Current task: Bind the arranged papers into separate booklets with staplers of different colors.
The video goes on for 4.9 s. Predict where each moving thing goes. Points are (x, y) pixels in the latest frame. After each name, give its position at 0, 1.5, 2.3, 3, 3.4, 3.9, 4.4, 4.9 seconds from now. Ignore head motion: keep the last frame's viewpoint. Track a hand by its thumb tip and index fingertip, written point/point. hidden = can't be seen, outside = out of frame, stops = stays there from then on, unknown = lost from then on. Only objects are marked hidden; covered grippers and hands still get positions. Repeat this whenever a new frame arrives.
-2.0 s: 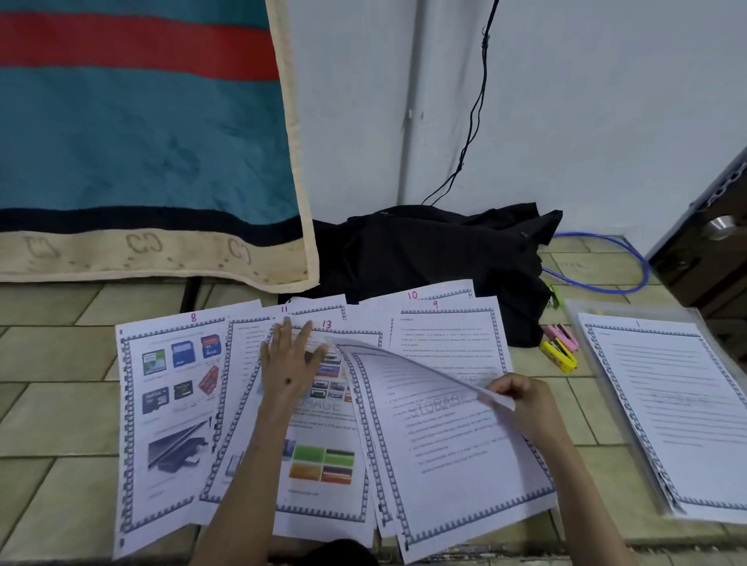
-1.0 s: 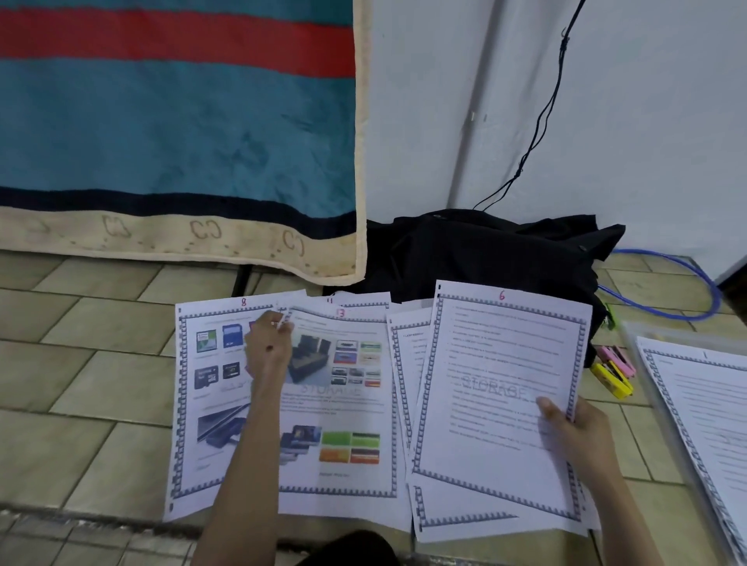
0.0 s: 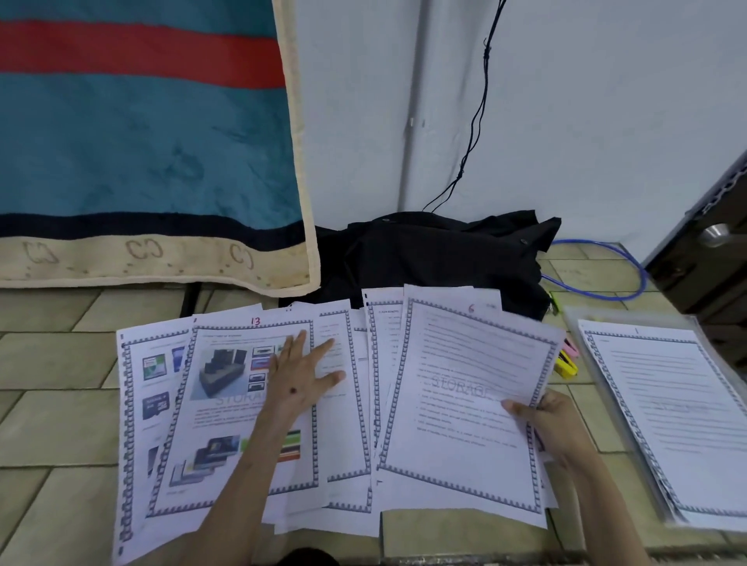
printed pages with top sheet numbered 6: (469, 399) (445, 397) (407, 380) (413, 370) (431, 347) (330, 400) (348, 398) (498, 384)
page 8 with memory card pictures: (142, 420) (142, 420) (116, 358) (43, 366) (259, 385) (236, 390) (248, 404) hidden
page 13 with cassette and card pictures: (239, 414) (208, 431) (186, 428) stops
left hand: (342, 368)/(328, 334) (283, 365)/(234, 342) (103, 315)/(96, 324) (77, 190)/(67, 171) (211, 296)/(222, 303) (270, 346)/(268, 350) (296, 372)/(304, 344) (370, 334)/(368, 324)
right hand: (507, 406)/(504, 400) (477, 381)/(479, 366) (439, 356)/(441, 353) (453, 355)/(451, 345) (464, 349)/(464, 357) (381, 372)/(382, 379) (382, 371)/(396, 368) (540, 384)/(535, 397)

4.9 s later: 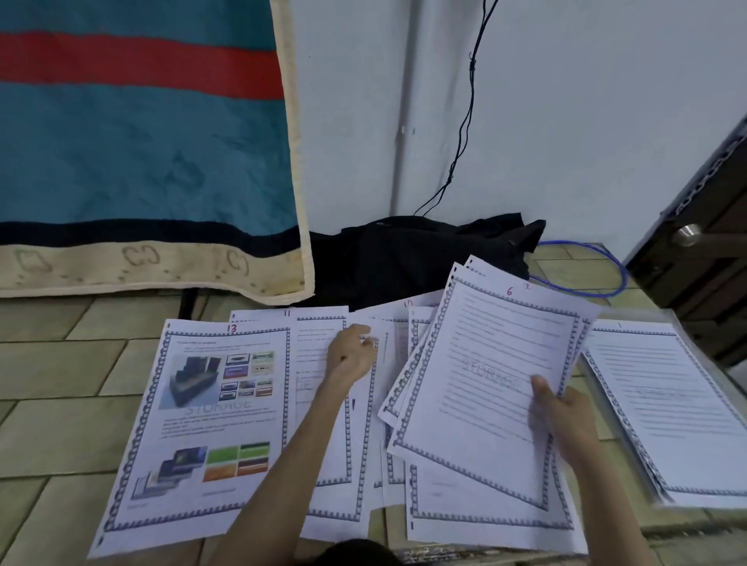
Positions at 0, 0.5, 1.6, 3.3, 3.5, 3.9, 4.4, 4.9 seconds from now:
printed pages with top sheet numbered 6: (493, 379) (490, 379) (477, 401) hidden (468, 430) (476, 412) (473, 446) (441, 372)
page 9 with text and photos: (479, 502) (479, 502) (479, 502) (384, 346) (386, 367) hidden hidden hidden
page 10 with little text: (394, 321) (394, 321) (394, 321) (394, 321) (394, 321) (394, 321) (431, 363) hidden
left hand: (368, 334)/(365, 325) (388, 364)/(380, 337) (396, 331)/(384, 304) (337, 316)/(334, 307) (385, 339)/(385, 333) (376, 321)/(418, 341) (389, 330)/(386, 321) (365, 330)/(373, 331)
right hand: (532, 378)/(528, 390) (536, 385)/(524, 394) (518, 391)/(518, 381) unknown

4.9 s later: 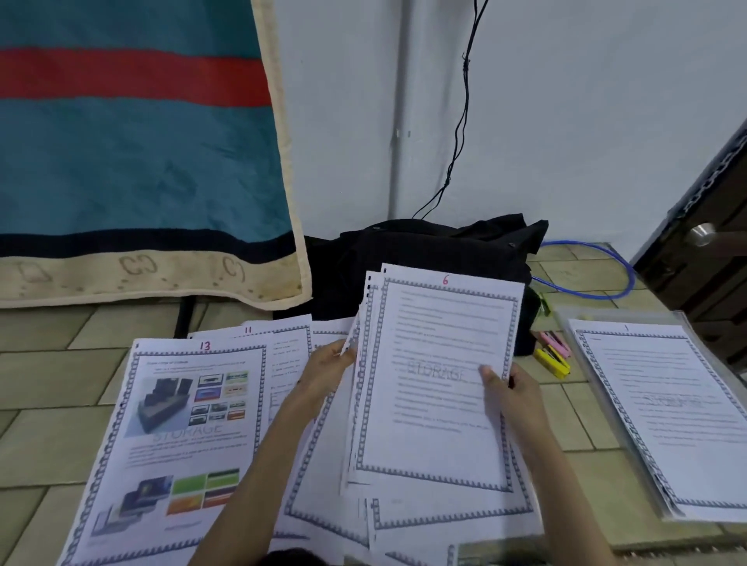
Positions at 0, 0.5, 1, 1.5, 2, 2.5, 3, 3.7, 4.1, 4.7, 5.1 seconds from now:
printed pages with top sheet numbered 6: (438, 379) (388, 320) (378, 323) (375, 333) (372, 340) (372, 347) (372, 346) (404, 361) (436, 398) (428, 399) (427, 395)
left hand: (360, 337)/(368, 338) (337, 327)/(332, 306) (333, 303)/(317, 283) (336, 324)/(321, 307) (333, 345)/(316, 330) (318, 326)/(313, 324) (332, 357)/(317, 346) (364, 309)/(361, 297) (418, 342)/(415, 333) (399, 346)/(401, 344) (400, 345)/(396, 342)
right hand: (482, 368)/(477, 360) (438, 357)/(431, 336) (420, 334)/(425, 302) (404, 345)/(412, 315) (399, 367)/(404, 340) (413, 345)/(414, 319) (402, 361)/(413, 337) (438, 362)/(437, 339) (464, 400)/(469, 385) (451, 402)/(458, 386) (462, 393)/(462, 388)

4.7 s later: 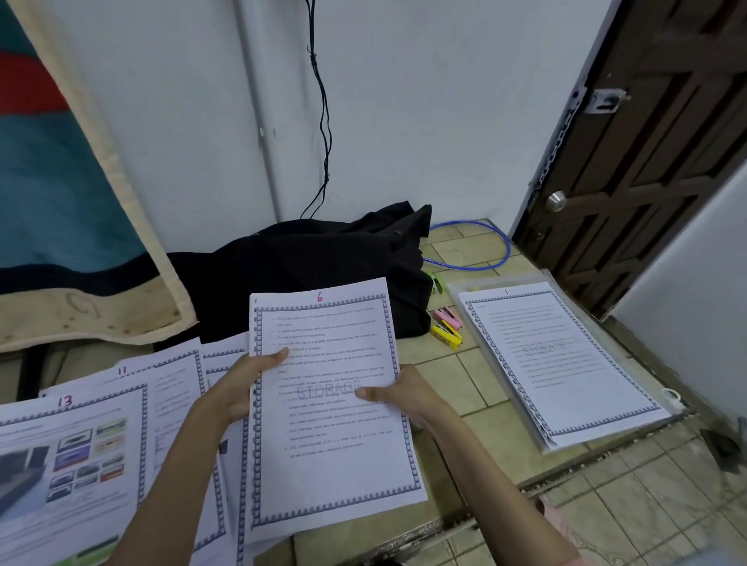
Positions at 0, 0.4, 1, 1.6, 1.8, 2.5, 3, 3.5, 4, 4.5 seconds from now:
printed pages with top sheet numbered 6: (333, 399) (331, 395) (323, 395) (328, 401) (328, 404) (321, 399) (325, 395) (326, 385) (326, 382) (330, 392)
pink stapler: (448, 319) (448, 319) (445, 313) (447, 295) (420, 258) (271, 256) (272, 273) (269, 272) (267, 273) (340, 227)
right hand: (354, 396)/(363, 378) (361, 386)/(364, 380) (440, 310)/(452, 307) (433, 295)/(442, 298) (406, 265)/(409, 246) (261, 274)/(255, 263) (256, 288)/(260, 282) (253, 283)/(258, 281) (258, 285)/(258, 284) (322, 228)/(325, 217)

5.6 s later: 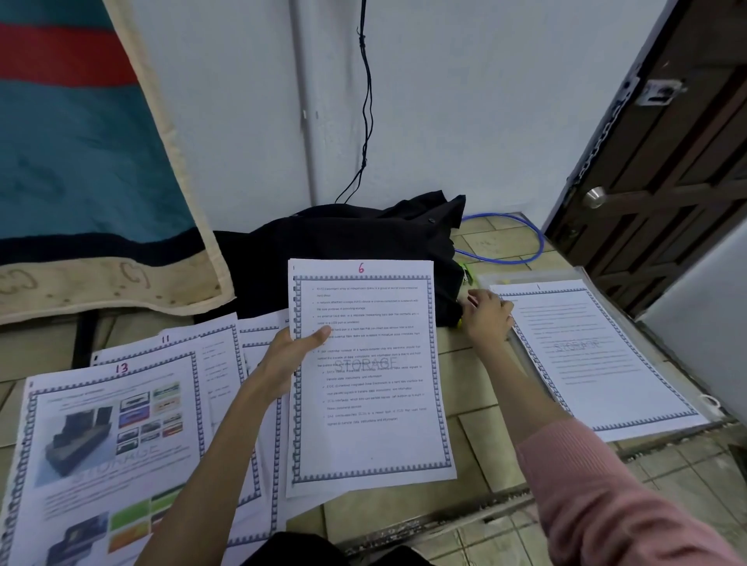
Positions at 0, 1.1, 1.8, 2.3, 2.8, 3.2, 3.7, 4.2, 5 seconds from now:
printed pages with top sheet numbered 6: (368, 368) (605, 340) (606, 345) (535, 348) stops
text page numbered 11: (219, 373) (219, 373) (219, 373) (219, 373) (219, 373) (239, 408) (218, 400) (344, 410) (340, 436)
page 13 with cassette and card pictures: (107, 467) (107, 467) (107, 467) (107, 467) (107, 467) (107, 467) (107, 467) (106, 469) (36, 484)
page 14 with device pictures: (266, 467) (266, 467) (266, 467) (266, 467) (266, 467) (266, 467) (266, 467) (266, 467) (228, 446)
left hand: (331, 328)/(333, 318) (538, 339)/(528, 296) (540, 345)/(523, 315) (226, 382)/(212, 359) (242, 389)/(218, 371) (224, 392)/(208, 383) (186, 392)/(192, 382) (181, 401)/(173, 397) (231, 327)/(224, 307)
right hand: (467, 297)/(468, 295) (652, 331)/(639, 302) (563, 332)/(572, 315) (283, 367)/(279, 339) (276, 383)/(270, 359) (238, 372)/(260, 367) (257, 354)/(272, 362) (390, 354)/(386, 357) (375, 376)/(371, 367)

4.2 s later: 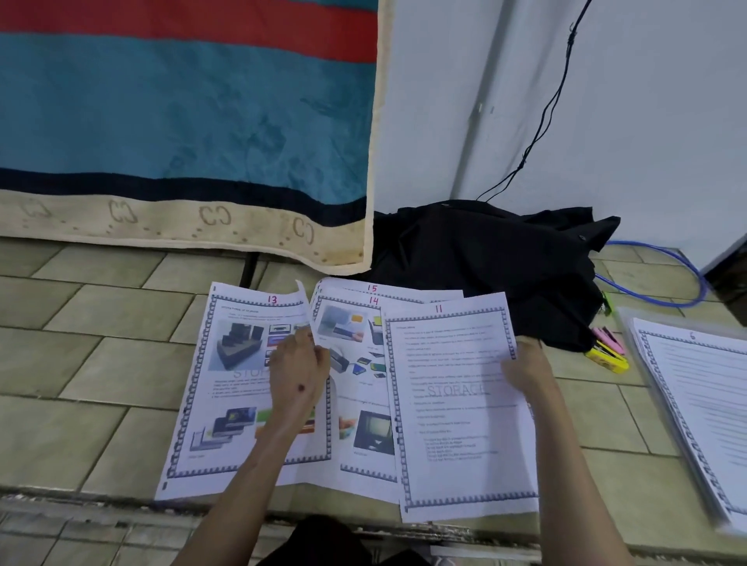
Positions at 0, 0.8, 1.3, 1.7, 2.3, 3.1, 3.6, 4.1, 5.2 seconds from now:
text page numbered 11: (461, 403) (455, 426) (456, 425) (440, 375) (412, 373) (574, 344) (628, 247) (490, 260) (354, 383)
page with blue table header: (444, 296) (444, 296) (444, 296) hidden hidden (493, 305) (536, 296) (416, 323) hidden
page 13 with cassette and card pictures: (251, 385) (260, 380) (260, 380) (260, 380) (260, 380) (308, 401) (313, 392) (308, 399) hidden
page 14 with device pictures: (356, 397) (351, 403) (353, 407) (347, 401) (331, 410) (401, 381) (418, 386) (418, 386) hidden
bordered page numbered 15: (373, 288) (372, 293) (367, 296) (351, 291) (362, 289) (377, 287) (390, 287) (390, 287) hidden
left hand: (318, 348)/(310, 342) (361, 296)/(356, 276) (344, 301)/(358, 286) (332, 306)/(332, 290) (333, 304)/(329, 299) (338, 290)/(340, 278) (358, 318)/(348, 297) (299, 314)/(294, 293) (298, 309)/(312, 304)
right hand: (513, 363)/(506, 364) (492, 380)/(488, 370) (490, 381)/(487, 375) (480, 330)/(481, 341) (454, 330)/(446, 331) (642, 334)/(644, 337) (619, 274)/(620, 268) (487, 292)/(483, 284) (395, 350)/(396, 335)

